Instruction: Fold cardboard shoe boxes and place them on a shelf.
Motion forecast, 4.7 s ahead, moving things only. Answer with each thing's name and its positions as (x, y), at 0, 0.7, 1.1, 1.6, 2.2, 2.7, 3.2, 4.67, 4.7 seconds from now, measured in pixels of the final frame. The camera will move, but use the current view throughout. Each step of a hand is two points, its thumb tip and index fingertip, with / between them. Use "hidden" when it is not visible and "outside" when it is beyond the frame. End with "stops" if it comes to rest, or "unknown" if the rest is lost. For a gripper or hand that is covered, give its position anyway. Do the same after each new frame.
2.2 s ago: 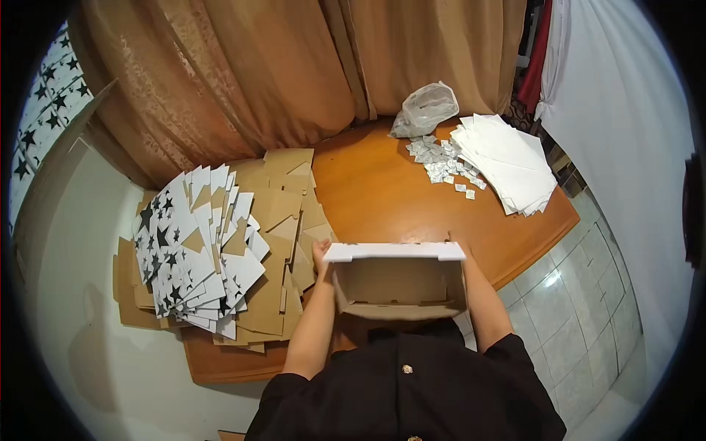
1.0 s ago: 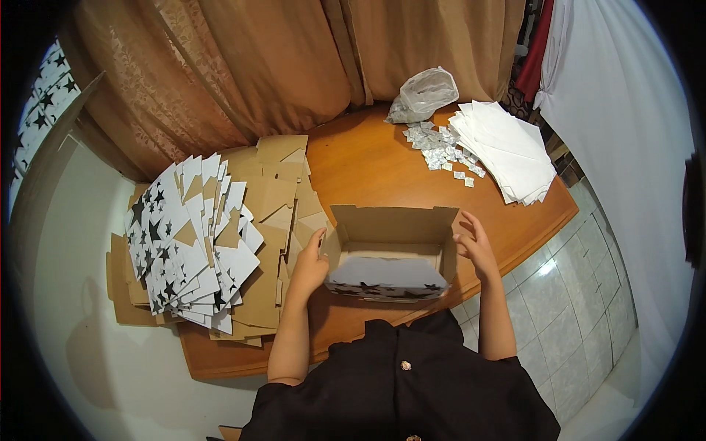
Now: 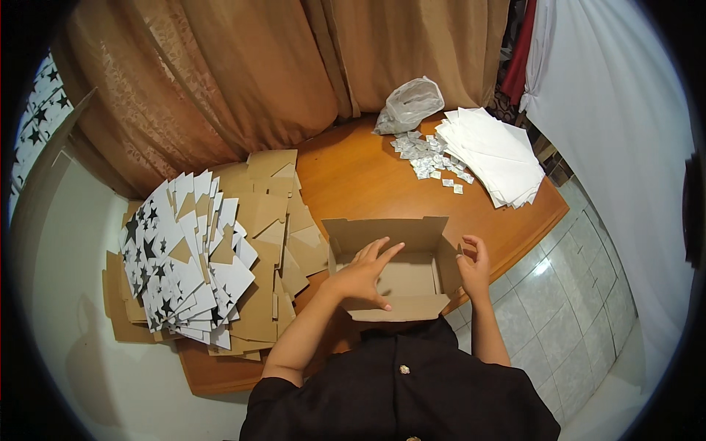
star-patterned shoe box: (390, 270) (391, 278) (386, 282) (383, 282) (380, 281) (383, 275) (382, 273) (412, 227) (416, 227)
left hand: (389, 305)/(401, 247) (382, 271)/(395, 250) (369, 272)/(382, 263) (369, 272)/(379, 263) (291, 265)/(299, 255) (344, 275)/(318, 244) (334, 285)/(330, 271) (391, 268)/(382, 246) (402, 268)/(397, 247)
right hand: (462, 256)/(465, 239) (482, 255)/(490, 244) (439, 261)/(431, 258) (406, 276)/(407, 254) (406, 277)/(401, 249) (417, 273)/(414, 261) (422, 306)/(429, 281) (429, 264)/(418, 257) (431, 264)/(420, 258)

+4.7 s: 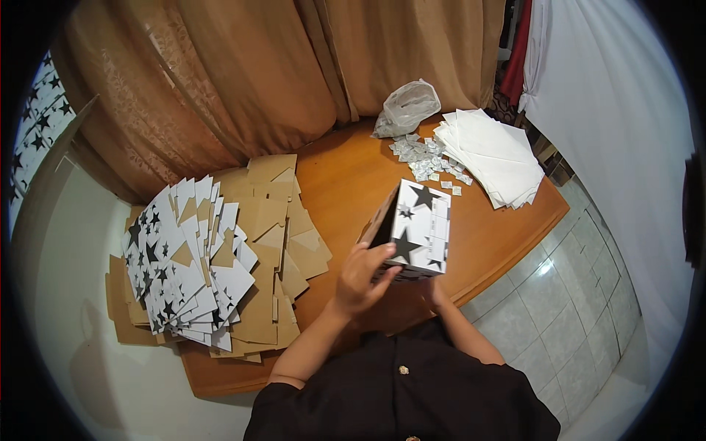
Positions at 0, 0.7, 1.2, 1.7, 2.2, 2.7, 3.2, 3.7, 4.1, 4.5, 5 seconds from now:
star-patterned shoe box: (410, 229) (402, 243) (396, 246) (400, 247) (402, 240) (397, 232) (394, 237) (398, 234) (405, 220) stops
white tissue paper sheet: hidden hidden hidden hidden hidden hidden (496, 152) (492, 151) (470, 138) (471, 194) (454, 178)
left hand: (396, 270)/(389, 249) (438, 292)/(438, 284) (408, 289)/(410, 274) (413, 293)/(404, 286) (413, 289)/(409, 272) (370, 283)/(365, 277) (375, 287)/(368, 287) (382, 287)/(378, 283) (395, 250)/(382, 235) (419, 240)/(351, 194) (466, 268)/(421, 210)
right hand: (427, 266)/(417, 260) (471, 273)/(478, 241) (454, 267)/(448, 252) (453, 222)/(461, 214) (435, 296)/(435, 284) (441, 271)/(438, 262) (457, 176)/(456, 165) (458, 164)/(458, 156) (458, 160)/(455, 137) (462, 234)/(458, 229) (435, 236)/(427, 210)

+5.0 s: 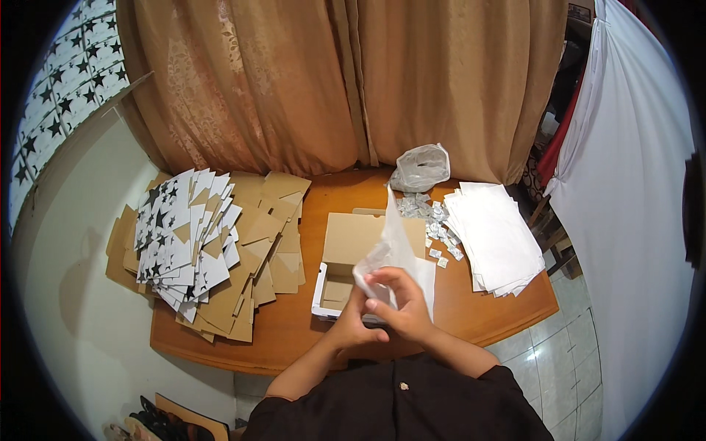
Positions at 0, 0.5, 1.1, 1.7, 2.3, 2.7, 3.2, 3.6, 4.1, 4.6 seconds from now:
white tissue paper sheet: (395, 259) (366, 267) (375, 288) (372, 301) (373, 294) (378, 294) (372, 291) (372, 299) (365, 302) (365, 302)
small silica gel packet: (442, 262) (442, 262) (442, 262) (442, 262) (441, 275) (452, 275) (425, 286) (403, 295) (374, 304) (374, 304)
left hand: (389, 340)/(374, 274) (321, 224)/(326, 220) (389, 312)/(403, 301) (387, 314)/(397, 305) (357, 311)/(356, 307) (369, 297)/(365, 294) (370, 282)/(371, 275) (363, 294)/(367, 292) (341, 295)/(341, 280) (359, 337)/(362, 323)
right hand: (370, 302)/(372, 277) (409, 248)/(432, 218) (410, 285)/(416, 282) (440, 280)/(443, 274) (443, 281)/(447, 279) (458, 265)/(451, 273) (389, 309)/(380, 307) (390, 309)/(385, 305) (392, 279)/(393, 267) (434, 237)/(428, 234)

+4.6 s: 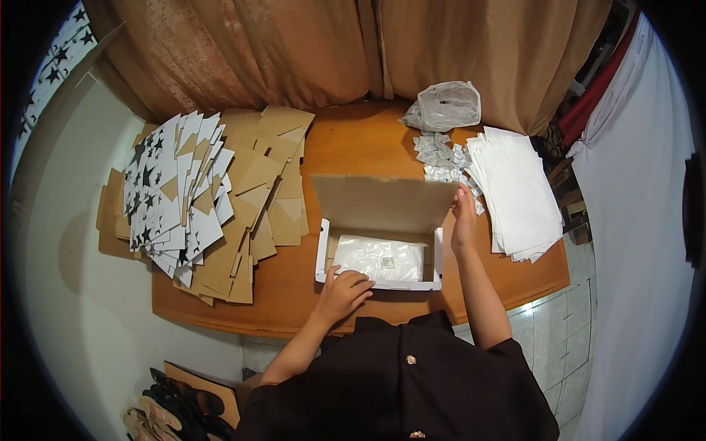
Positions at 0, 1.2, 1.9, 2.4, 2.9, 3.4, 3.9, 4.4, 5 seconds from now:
star-patterned shoe box: (381, 243) (375, 250) (378, 249) (385, 239) (385, 239) (385, 239) (385, 238) (384, 236) (363, 234)
left hand: (369, 299)/(373, 283) (361, 295)/(353, 277) (358, 282)/(356, 279) (381, 275)/(370, 271) (381, 272)/(373, 266) (382, 274)/(374, 264) (381, 272)/(375, 255) (381, 270)/(375, 254) (345, 263)/(346, 246)
right hand: (460, 191)/(451, 185) (404, 289)/(403, 273) (406, 283)/(398, 278) (399, 281)/(400, 275) (397, 280)/(395, 272) (397, 279)/(395, 273) (398, 278)/(396, 272) (399, 267)/(398, 261) (416, 237)/(422, 223)

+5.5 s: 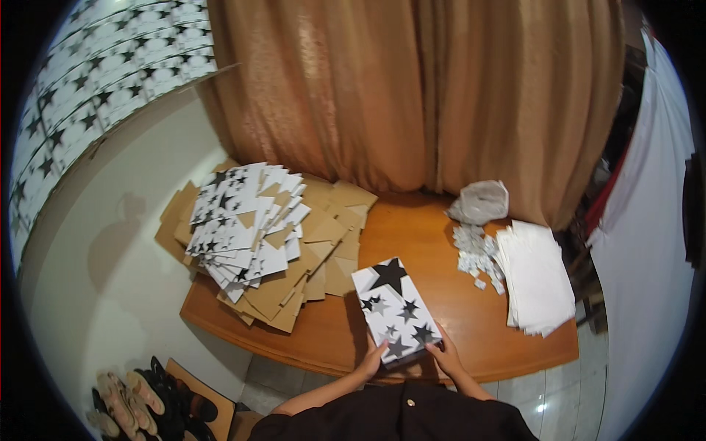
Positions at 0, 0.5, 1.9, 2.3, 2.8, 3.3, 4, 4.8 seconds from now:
star-patterned shoe box: (396, 312) (299, 277) hidden hidden hidden hidden hidden hidden
star-patterned shoe box: hidden hidden hidden hidden hidden (200, 233) (222, 219) (226, 235)
left hand: (385, 341)/(372, 325) (299, 356)/(269, 315) unknown
right hand: (426, 347)/(432, 323) (376, 356)/(391, 320) unknown

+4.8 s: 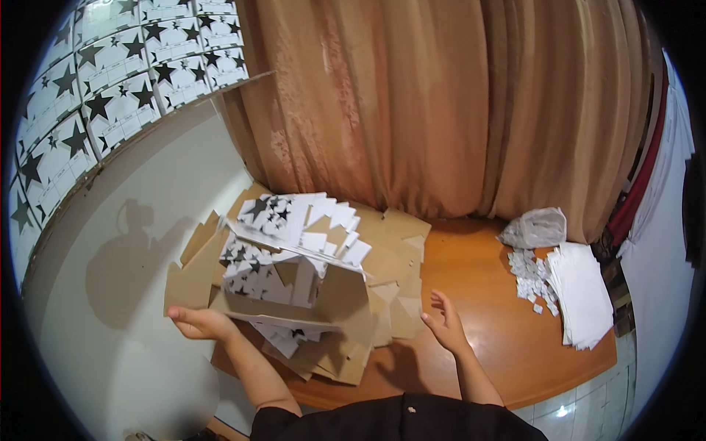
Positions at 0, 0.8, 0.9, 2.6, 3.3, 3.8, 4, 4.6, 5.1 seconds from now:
star-patterned shoe box: (281, 289) (476, 345) (477, 343) (466, 359) (473, 362) (475, 345) (485, 340) (485, 353) (466, 344)
left hand: (170, 314)/(174, 294) (361, 343)/(387, 321) (359, 345)/(389, 322) (403, 307)/(415, 316) (399, 309)/(411, 315) (408, 320)/(418, 323) (411, 322)/(425, 320) (423, 339)/(421, 345) (395, 327)/(402, 327)
right hand: (422, 320)/(432, 295) (512, 349)/(500, 344) (512, 346)/(500, 342) (508, 332)/(505, 336) (522, 330)/(510, 336) (524, 338)/(515, 337) (528, 335)/(526, 328) (515, 371)/(512, 370) (499, 384)/(508, 360)

